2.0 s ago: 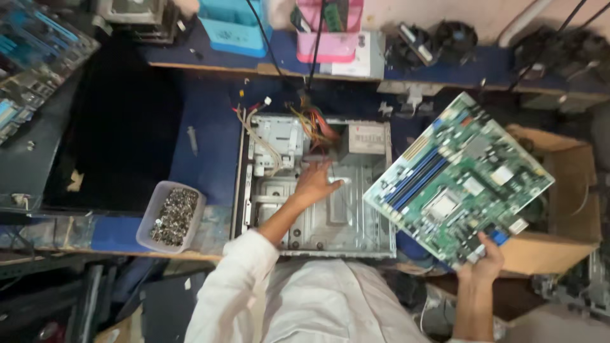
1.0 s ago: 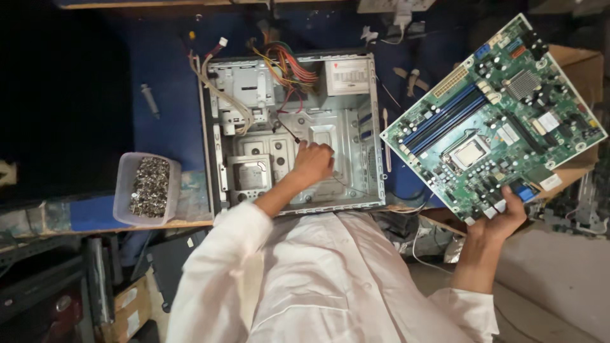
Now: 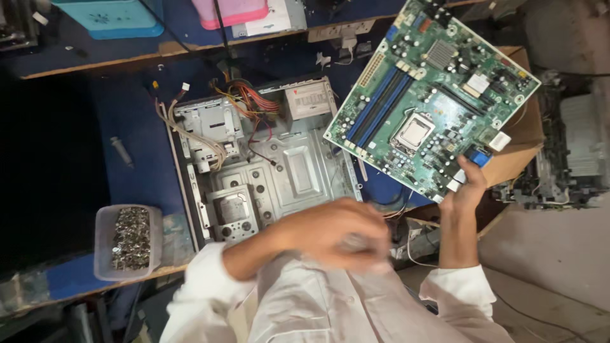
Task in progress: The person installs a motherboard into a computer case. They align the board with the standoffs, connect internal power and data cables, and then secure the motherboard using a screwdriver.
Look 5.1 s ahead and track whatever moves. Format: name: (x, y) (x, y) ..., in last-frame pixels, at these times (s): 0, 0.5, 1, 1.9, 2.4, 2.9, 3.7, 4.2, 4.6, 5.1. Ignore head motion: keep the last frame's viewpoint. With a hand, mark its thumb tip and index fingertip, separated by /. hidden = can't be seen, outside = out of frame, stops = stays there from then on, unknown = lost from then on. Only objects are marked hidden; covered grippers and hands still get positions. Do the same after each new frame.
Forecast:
green motherboard: (432, 98) (375, 117) (374, 123) (330, 160) (308, 172) (303, 176) (330, 168) (375, 162) (322, 191) (266, 187)
right hand: (462, 159)/(460, 144) (414, 161)/(411, 149) (413, 164)/(408, 152) (380, 181)/(377, 169) (363, 181)/(377, 147) (338, 230)/(316, 198) (378, 178)/(376, 169) (419, 186)/(419, 168) (370, 196)/(369, 187) (318, 184)/(317, 177)

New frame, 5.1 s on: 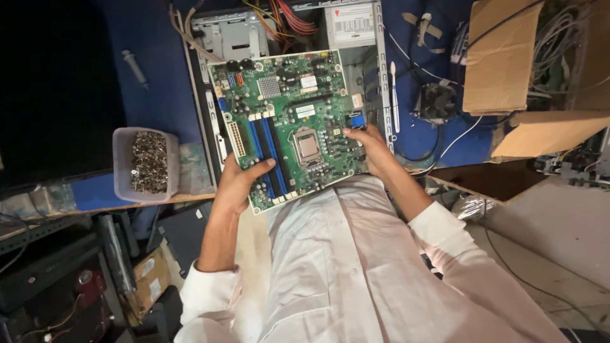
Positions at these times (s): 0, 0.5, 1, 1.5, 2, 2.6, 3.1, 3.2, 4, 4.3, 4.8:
green motherboard: (289, 127) (272, 115) (282, 118) (289, 122) (296, 120) (317, 119) (325, 119) stops
left hand: (271, 163)/(267, 145) (268, 156)/(264, 141) (276, 158)/(273, 145) (282, 159)/(281, 147) (284, 151)/(283, 139) (306, 147)/(304, 134) (314, 146)/(312, 134) (312, 146)/(310, 134) (306, 144)/(300, 131) (305, 143)/(301, 127) (311, 138)/(306, 125)
right hand: (348, 129)/(347, 121) (376, 134)/(366, 113) (425, 137)/(420, 132) (422, 138)/(419, 132) (423, 137)/(419, 132) (424, 139)/(421, 133) (425, 137)/(421, 132) (426, 136)/(422, 132) (423, 135)/(421, 134) (404, 139)/(409, 124) (301, 103)/(309, 60)

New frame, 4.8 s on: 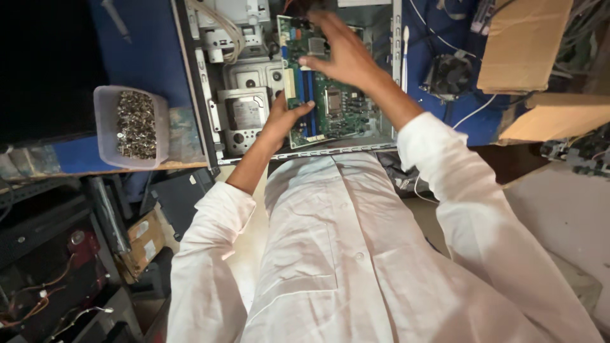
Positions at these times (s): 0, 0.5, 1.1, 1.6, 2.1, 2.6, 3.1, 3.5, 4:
red and black power cable: hidden (276, 36) (280, 25) (262, 26) (243, 28) (224, 29) stops
left hand: (311, 105)/(305, 91) (299, 77)/(306, 81) (280, 32)/(287, 34) unknown
right hand: (301, 65)/(311, 14) (287, 42)/(292, 10) (289, 43)/(293, 10) (277, 42)/(286, 17) (281, 38)/(290, 18) (352, 63)/(353, 45) (346, 63)/(349, 32) (346, 68)/(345, 30) (350, 71)/(346, 31)

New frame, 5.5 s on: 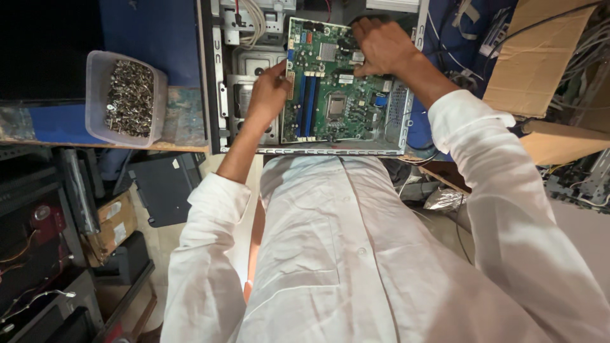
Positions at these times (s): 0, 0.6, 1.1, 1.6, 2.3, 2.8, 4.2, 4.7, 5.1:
left hand: (290, 79)/(288, 58) (284, 68)/(277, 72) (281, 67)/(277, 69) (281, 57)/(281, 47) (282, 66)/(278, 56) (281, 66)/(278, 58) (278, 63)/(284, 50) (278, 70)/(283, 54) (277, 70)/(283, 56)
right hand: (356, 74)/(361, 28) (356, 78)/(358, 33) (353, 78)/(358, 35) (350, 79)/(354, 38) (381, 100)/(389, 93) (374, 118)/(380, 112) (287, 36)/(283, 25) (276, 45)/(272, 25) (271, 42)/(272, 29)

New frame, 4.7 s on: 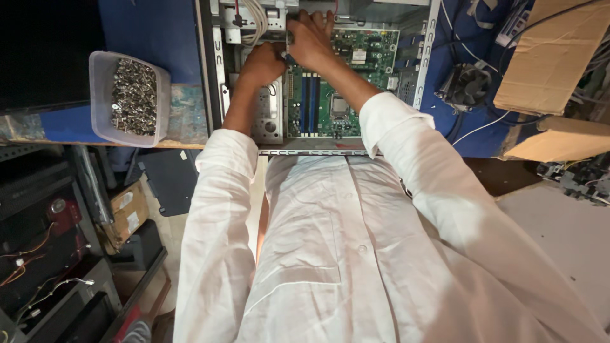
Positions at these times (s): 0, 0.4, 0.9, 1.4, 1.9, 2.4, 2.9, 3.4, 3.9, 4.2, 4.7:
green motherboard: (341, 84) (341, 83) (340, 85) (342, 85) (342, 85) (341, 85) (339, 85) (340, 88) (340, 93) stops
short white cable with connector: hidden hidden (292, 36) (290, 25) (304, 22) (301, 20) (303, 16) (311, 35) stops
left hand: (284, 63)/(289, 46) (283, 63)/(289, 49) (284, 64)/(290, 49) (285, 68)/(289, 53) (285, 67)/(290, 47) (295, 72)/(289, 49) (298, 73)/(290, 65) (297, 70)/(285, 64) (296, 79)/(285, 69) (293, 81)/(281, 71) (295, 84)/(282, 73)
right hand: (282, 38)/(278, 19) (277, 36)/(278, 23) (275, 33)/(278, 23) (280, 26)/(275, 16) (300, 31)/(291, 21) (297, 25)/(290, 17) (305, 17)/(306, 8) (329, 64)/(327, 38) (339, 86)/(342, 36) (342, 87)/(341, 41) (344, 88)/(346, 49)

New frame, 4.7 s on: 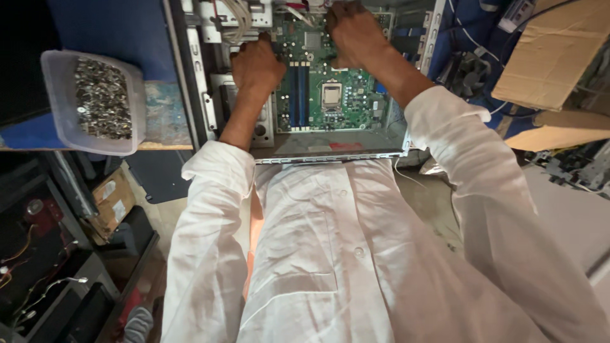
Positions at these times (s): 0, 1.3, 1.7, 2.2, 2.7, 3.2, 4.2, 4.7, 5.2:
green motherboard: (333, 73) (322, 69) (323, 69) (324, 69) (324, 70) (326, 70) (324, 71) (323, 70) (324, 63)
left hand: (279, 60)/(264, 48) (289, 60)/(254, 33) (292, 57)/(259, 33) (301, 62)/(256, 29) (299, 65)/(260, 33) (278, 62)/(258, 21) (278, 63)/(257, 38) (272, 64)/(260, 51) (274, 62)/(265, 53)
right hand: (333, 63)/(334, 18) (345, 99)/(349, 90) (349, 102)/(352, 95) (352, 98)/(356, 88) (364, 106)/(366, 104) (362, 103)/(363, 106) (395, 90)/(416, 92) (387, 109)/(394, 112) (386, 99)/(396, 104)

